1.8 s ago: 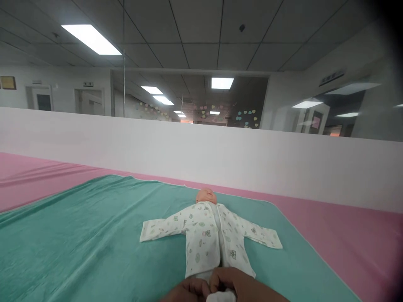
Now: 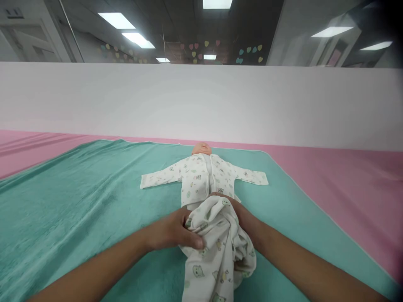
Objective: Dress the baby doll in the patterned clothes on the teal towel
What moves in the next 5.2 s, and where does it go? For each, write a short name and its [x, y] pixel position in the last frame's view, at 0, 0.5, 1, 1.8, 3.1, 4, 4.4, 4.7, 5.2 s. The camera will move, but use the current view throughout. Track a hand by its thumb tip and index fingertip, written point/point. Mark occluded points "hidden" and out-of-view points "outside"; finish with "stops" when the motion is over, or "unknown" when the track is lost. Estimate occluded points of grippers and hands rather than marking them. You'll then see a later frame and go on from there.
white patterned baby pants: [216, 245] [212, 253] [212, 249] [208, 256] [201, 260] [196, 258] [201, 254] [203, 254] [200, 250]
left hand: [205, 237]/[213, 232] [203, 229]/[212, 227] [196, 206]/[211, 207] [196, 234]/[212, 220] [198, 240]/[209, 237] [195, 225]/[211, 227] [193, 276]/[208, 248] [195, 255]/[212, 222] [195, 240]/[209, 228]
right hand: [214, 204]/[211, 207] [211, 229]/[199, 220] [212, 203]/[201, 209] [214, 221]/[197, 222] [212, 264]/[195, 240] [216, 275]/[194, 249] [218, 257]/[199, 235] [219, 252]/[201, 233] [212, 271]/[186, 230]

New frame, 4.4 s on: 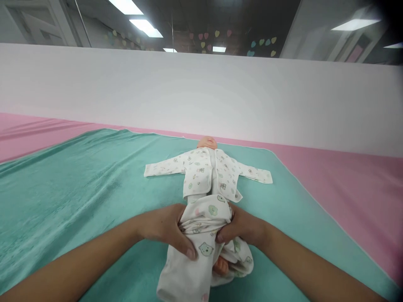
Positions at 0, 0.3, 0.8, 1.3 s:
left hand: [194, 263]/[210, 238] [196, 244]/[214, 213] [197, 229]/[211, 219] [206, 231]/[214, 213]
right hand: [219, 247]/[201, 225] [221, 242]/[203, 223] [215, 260]/[188, 219] [206, 247]/[196, 228]

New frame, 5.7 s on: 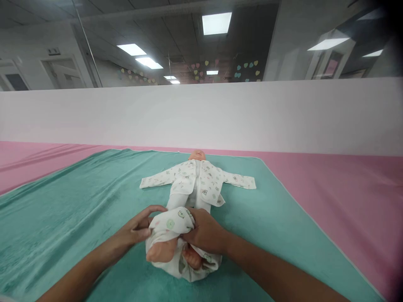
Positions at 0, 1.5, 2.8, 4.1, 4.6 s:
white patterned baby pants: [178, 239] [189, 240] [180, 245] [192, 220] [192, 215]
white patterned baby shirt: [198, 180] [190, 178] [183, 172] stops
right hand: [182, 236]/[179, 227] [235, 188]/[241, 195] [200, 263]/[195, 247] [204, 187]/[198, 186] [206, 183]/[199, 170]

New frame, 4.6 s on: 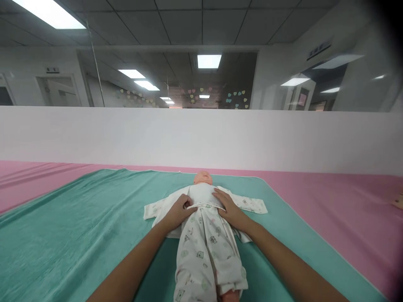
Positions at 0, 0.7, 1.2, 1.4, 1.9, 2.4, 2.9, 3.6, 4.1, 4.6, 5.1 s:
white patterned baby pants: [207, 250] [208, 230] [210, 234] [211, 233] [213, 236] [216, 240] [216, 236] [213, 238] [214, 251] stops
baby doll: [205, 210] [205, 210] [205, 210] [205, 210] [205, 210] [205, 210] [205, 210] [209, 213] [210, 217] [207, 215] [207, 215]
left hand: [198, 207]/[195, 205] [197, 187]/[197, 189] [199, 188]/[197, 185] [197, 189]/[198, 185] [198, 189]/[198, 191] [195, 216]/[195, 214] [198, 216]/[201, 209] unknown
right hand: [222, 210]/[213, 195] [218, 194]/[211, 194] [217, 192]/[212, 185] [216, 193]/[210, 185] [219, 192]/[215, 189] [229, 208]/[228, 210] [234, 220]/[228, 212] [225, 208]/[230, 210] [224, 213]/[222, 211] [223, 204]/[223, 204] [219, 194]/[221, 200]

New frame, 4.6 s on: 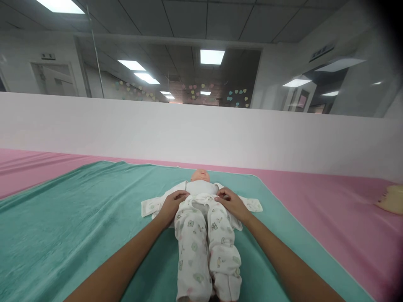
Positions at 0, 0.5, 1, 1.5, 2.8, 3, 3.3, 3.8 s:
white patterned baby pants: [207, 241] [208, 239] [207, 240] [206, 234] [207, 226] [206, 226] [205, 228] [212, 223]
baby doll: [203, 209] [203, 209] [203, 209] [203, 209] [203, 209] [203, 209] [203, 209] [205, 198]
left hand: [188, 195]/[190, 196] [191, 195]/[193, 201] [203, 201]/[202, 202] [196, 196]/[184, 200] [188, 193]/[184, 201] [183, 205]/[186, 208] unknown
right hand: [218, 197]/[218, 197] [215, 187]/[216, 194] [211, 189]/[211, 195] [213, 191]/[216, 196] [220, 202]/[219, 205] [222, 208]/[214, 203] [218, 208]/[211, 197] [219, 197]/[213, 193]

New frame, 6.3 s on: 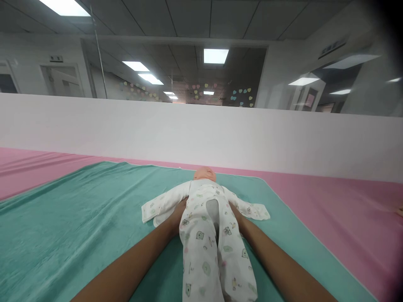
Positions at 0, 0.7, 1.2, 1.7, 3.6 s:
white patterned baby pants: [213, 238] [212, 239] [210, 246] [213, 250] [215, 256]
baby doll: [208, 206] [208, 207] [205, 211] [206, 218] [206, 218]
left hand: [198, 202]/[201, 200] [195, 199]/[201, 199] [196, 206]/[199, 203] [186, 277]/[191, 272] outside

